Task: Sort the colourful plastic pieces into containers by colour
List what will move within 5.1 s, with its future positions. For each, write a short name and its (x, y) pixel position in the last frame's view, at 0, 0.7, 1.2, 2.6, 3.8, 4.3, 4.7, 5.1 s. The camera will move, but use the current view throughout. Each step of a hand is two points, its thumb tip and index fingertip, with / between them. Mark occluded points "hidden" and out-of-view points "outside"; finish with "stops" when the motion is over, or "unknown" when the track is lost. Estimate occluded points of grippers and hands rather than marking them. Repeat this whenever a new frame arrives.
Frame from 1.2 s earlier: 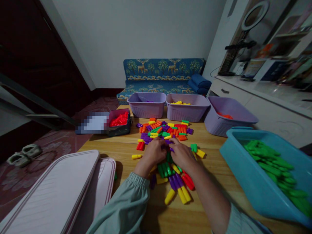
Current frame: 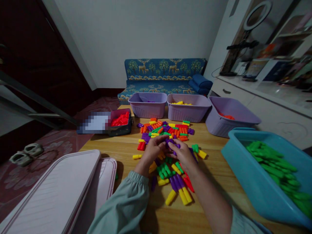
bunch of purple plastic pieces: (172, 144) (170, 143) (163, 140) (157, 140) (157, 140) (160, 141) stops
bunch of orange plastic pieces: hidden hidden hidden (184, 144) (177, 137) (181, 136) (189, 131) (181, 131)
left hand: (169, 143)/(170, 136) (166, 134)/(167, 133) (161, 131)/(169, 136) (163, 140)/(163, 135) (162, 140)/(162, 133) (164, 143)/(165, 134) stops
right hand: (168, 143)/(169, 141) (173, 135)/(170, 136) (183, 130)/(166, 127) (183, 145)/(180, 142) (175, 140)/(177, 135) (181, 133)/(182, 133) (185, 133)/(184, 132) (177, 132)/(181, 130)

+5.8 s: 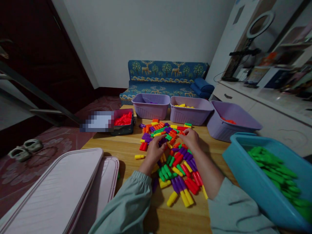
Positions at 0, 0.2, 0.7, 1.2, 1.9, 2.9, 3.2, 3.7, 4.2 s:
bunch of orange plastic pieces: (184, 133) (178, 132) (173, 137) (175, 137) (220, 111) hidden hidden hidden hidden
bunch of orange plastic pieces: hidden hidden hidden hidden hidden hidden (185, 146) (183, 143) (182, 139)
left hand: (165, 144)/(167, 136) (164, 143)/(165, 133) (165, 145)/(170, 135) (167, 142)/(166, 133) (165, 142)/(166, 135) (166, 140)/(166, 135) (172, 150)/(177, 144) (173, 150)/(175, 146) (167, 152)/(168, 146)
right hand: (181, 135)/(182, 134) (173, 133)/(175, 129) (171, 140)/(172, 134) (172, 139)/(173, 137) (220, 112)/(221, 110) (186, 145)/(182, 141) (187, 150)/(186, 147) (183, 143)/(176, 132) (179, 139)/(177, 138)

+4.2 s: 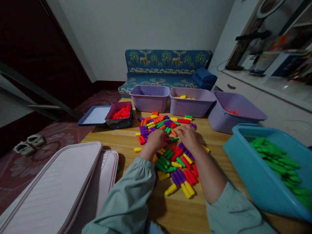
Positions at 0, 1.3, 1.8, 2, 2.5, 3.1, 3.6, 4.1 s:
bunch of orange plastic pieces: (181, 131) (170, 129) (182, 130) (211, 114) hidden hidden hidden hidden
bunch of red plastic pieces: hidden hidden hidden (183, 121) (183, 121) (183, 121) (181, 124) (174, 132)
left hand: (166, 144)/(168, 138) (172, 127)/(166, 130) (169, 129)/(167, 131) (166, 131)/(166, 131) (165, 132)/(166, 131) (167, 133)/(168, 133) (178, 157)/(179, 142) (175, 134)/(175, 132)
right hand: (178, 132)/(177, 130) (167, 131)/(167, 124) (180, 123)/(180, 123) (213, 111)/(214, 109) (245, 100)/(238, 94) (204, 103)/(201, 101) (183, 127)/(181, 123) (174, 130)/(173, 129)

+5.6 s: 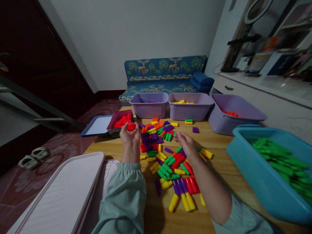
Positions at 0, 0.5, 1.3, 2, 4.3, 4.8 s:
red tin box with open blue lid: (118, 122) (118, 122) (122, 125) (125, 130) stops
left hand: (129, 124)/(128, 124) (125, 122)/(122, 121) (143, 130)/(139, 133) (155, 134)/(154, 130) (209, 161)/(214, 156) (172, 140)/(177, 136)
right hand: (178, 132)/(175, 135) (174, 135)/(172, 137) (172, 138)/(170, 138) (175, 137)/(173, 137) (182, 125)/(179, 126) (171, 136)/(168, 135)

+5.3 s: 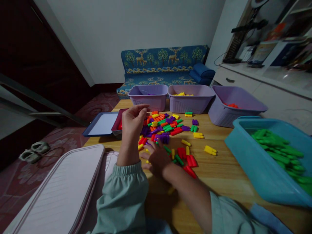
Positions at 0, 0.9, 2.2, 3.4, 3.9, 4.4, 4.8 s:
bunch of yellow plastic pieces: hidden (195, 134) (180, 129) (173, 132) (158, 128) (162, 129) (177, 131)
left hand: (148, 108)/(149, 106) (160, 134)/(161, 130) (170, 134)/(169, 138) (169, 119)/(180, 128) (158, 118)/(162, 123) (165, 123)/(166, 122) (175, 137)/(183, 130)
right hand: (144, 165)/(141, 157) (191, 136)/(190, 129) (177, 129)/(177, 127) (169, 131)/(170, 123) (180, 159)/(172, 151) (172, 136)/(174, 137) (174, 131)/(175, 128)

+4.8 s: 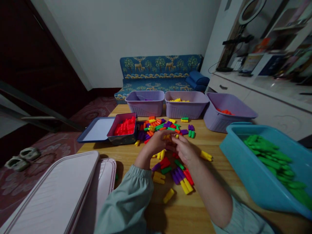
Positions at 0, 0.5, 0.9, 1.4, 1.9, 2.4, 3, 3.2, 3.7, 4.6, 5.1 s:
bunch of yellow plastic pieces: (173, 136) (174, 134) (178, 136) (174, 136) (174, 135) (180, 97) hidden hidden hidden hidden hidden
left hand: (170, 142)/(178, 135) (168, 131)/(167, 128) (179, 131)/(183, 128) (162, 136)/(164, 132) (162, 139)/(164, 136) (163, 140)/(164, 135) (162, 140)/(164, 136) (163, 140)/(164, 136) (163, 140)/(164, 136) (152, 134)/(153, 129) (152, 137)/(152, 131)
right hand: (170, 136)/(171, 134) (174, 134)/(177, 133) (173, 133)/(174, 133) (168, 139)/(171, 130) (173, 131)/(175, 130) (178, 94)/(180, 91) unknown

